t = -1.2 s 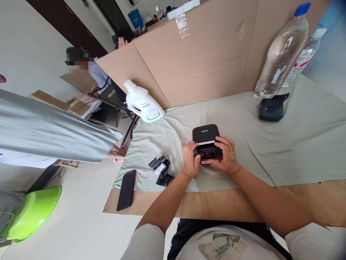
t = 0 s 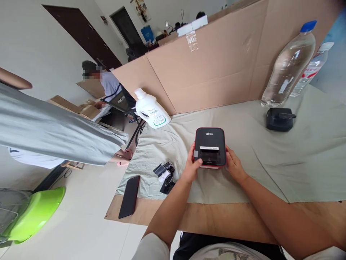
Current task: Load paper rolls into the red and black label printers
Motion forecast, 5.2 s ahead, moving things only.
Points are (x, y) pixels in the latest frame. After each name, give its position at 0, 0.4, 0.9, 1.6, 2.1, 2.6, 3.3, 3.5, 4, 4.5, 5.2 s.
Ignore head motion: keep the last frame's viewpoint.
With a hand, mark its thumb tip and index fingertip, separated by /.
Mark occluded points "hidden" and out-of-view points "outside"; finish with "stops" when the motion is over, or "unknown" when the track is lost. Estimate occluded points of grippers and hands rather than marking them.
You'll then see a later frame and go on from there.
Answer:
red and black label printer: (210, 147) (178, 123) (168, 126) stops
small black label printer: (279, 119) (279, 119) (279, 119) (279, 119) (276, 117) (219, 150) (219, 158) (219, 159) (221, 159) (222, 159) (221, 171)
left hand: (201, 159)/(196, 143) (167, 124)/(171, 123) (153, 127)/(159, 129) (200, 150)/(202, 149) (208, 150)/(210, 152) (213, 157)/(214, 148) (215, 157)/(212, 147) (210, 154)/(211, 143) (213, 156)/(213, 145) (213, 158)/(213, 146) (212, 152)/(218, 154)
right hand: (226, 153)/(221, 144) (216, 159)/(214, 152) (215, 160)/(213, 153) (225, 143)/(224, 138) (265, 122)/(284, 109) (218, 160)/(225, 141) (218, 162)/(224, 146) (220, 160)/(227, 143) (220, 161)/(229, 142) (225, 157)/(227, 144) (226, 155)/(228, 154)

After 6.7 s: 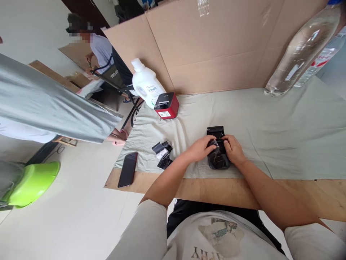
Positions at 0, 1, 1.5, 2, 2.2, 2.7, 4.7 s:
black patterned paper roll: (165, 162) (171, 170) (219, 155) (220, 153) (220, 151) (219, 158) hidden
black marbled paper roll with bluish end: (216, 150) (145, 169) stops
left hand: (215, 146)/(217, 141) (168, 169)/(167, 167) (218, 151)/(220, 145) (217, 149)/(219, 142) (217, 144)/(216, 144) (203, 140)/(206, 137) (215, 146)/(216, 148)
right hand: (225, 141)/(221, 140) (223, 140)/(221, 139) (226, 138)/(221, 140) (225, 138)/(221, 140) (225, 137)/(221, 139) (231, 134)/(226, 135) unknown

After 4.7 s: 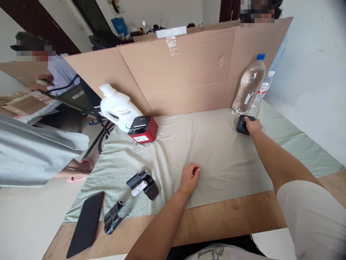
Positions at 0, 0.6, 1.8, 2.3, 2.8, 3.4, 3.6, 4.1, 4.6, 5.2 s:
red and black label printer: (143, 129) (141, 129) (195, 150) (199, 154) stops
black marbled paper roll with white core: hidden hidden hidden hidden hidden hidden hidden (199, 156) (201, 158) (184, 159)
left hand: (198, 168)/(200, 170) (160, 138)/(146, 134) (206, 165)/(179, 152) (184, 173)/(185, 165) (176, 167)/(179, 161) (187, 162)/(181, 144) (188, 162)/(175, 143) (185, 158)/(187, 150) (202, 152)/(201, 151) (193, 163)/(187, 153)

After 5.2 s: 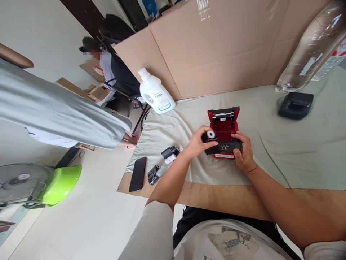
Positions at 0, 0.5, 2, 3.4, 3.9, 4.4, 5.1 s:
red and black label printer: (224, 137) (225, 137) (224, 137) (225, 137) (225, 137) (189, 118) (173, 110)
black marbled paper roll with white core: (210, 136) (157, 162) (155, 160) stops
dark paper roll: (176, 152) (176, 152) (228, 138) hidden hidden hidden hidden
left hand: (218, 143)/(212, 133) (160, 158)/(158, 155) (227, 134)/(230, 135) (209, 143)/(216, 137) (212, 142)/(214, 132) (179, 118)/(182, 118) (164, 114)/(164, 113)
right hand: (235, 149)/(233, 135) (233, 148)/(232, 135) (232, 148)/(231, 138) (220, 151)/(231, 137) (244, 139)/(236, 133) (220, 151)/(219, 141) (218, 155)/(215, 149)

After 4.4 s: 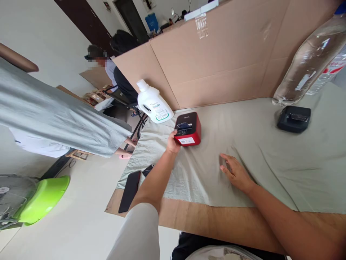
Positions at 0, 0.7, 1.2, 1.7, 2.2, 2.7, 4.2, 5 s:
red and black label printer: (188, 129) (171, 121) stops
small black label printer: (294, 119) (294, 119) (294, 119) (292, 116) (230, 142) (217, 161) (220, 167) (225, 169)
black patterned paper roll: hidden hidden hidden hidden hidden (217, 172) (220, 179) (225, 172)
left hand: (177, 130)/(180, 129) (162, 125)/(161, 125) (204, 152)/(205, 152) (206, 153)/(208, 154) (210, 154)/(211, 150) (213, 157)/(206, 144) (211, 164)/(216, 150) (212, 165)/(217, 154)
right hand: (221, 167)/(219, 155) (218, 171)/(214, 163) (217, 180)/(216, 172) (274, 118)/(298, 106) (228, 149)/(233, 128) (221, 158)/(226, 145) (225, 168)/(224, 145) (234, 154)/(227, 149)

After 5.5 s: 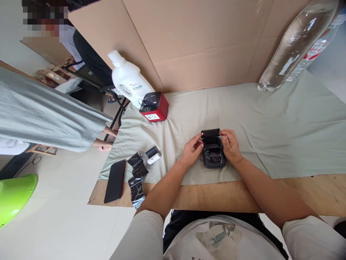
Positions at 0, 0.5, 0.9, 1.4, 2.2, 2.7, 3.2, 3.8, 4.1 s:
black patterned paper roll: (214, 152) (218, 151) (217, 152) (164, 173) (167, 175) stops
black marbled paper roll with white core: (137, 164) (137, 164) (137, 164) (137, 164) (162, 159) (214, 145) (214, 146) (213, 150) (214, 159)
left hand: (203, 144)/(204, 135) (215, 146)/(215, 146) (219, 149)/(217, 144) (170, 165)/(171, 159) (161, 165)/(164, 154) (210, 148)/(213, 141) (213, 147)/(213, 142) (207, 140)/(206, 134) (198, 144)/(201, 133)
right hand: (224, 136)/(217, 135) (224, 136)/(217, 130) (223, 136)/(217, 130) (222, 136)/(217, 130) (221, 136)/(217, 130) (222, 136)/(216, 130) (221, 136)/(216, 130) (226, 135)/(220, 126) (231, 131)/(221, 130)

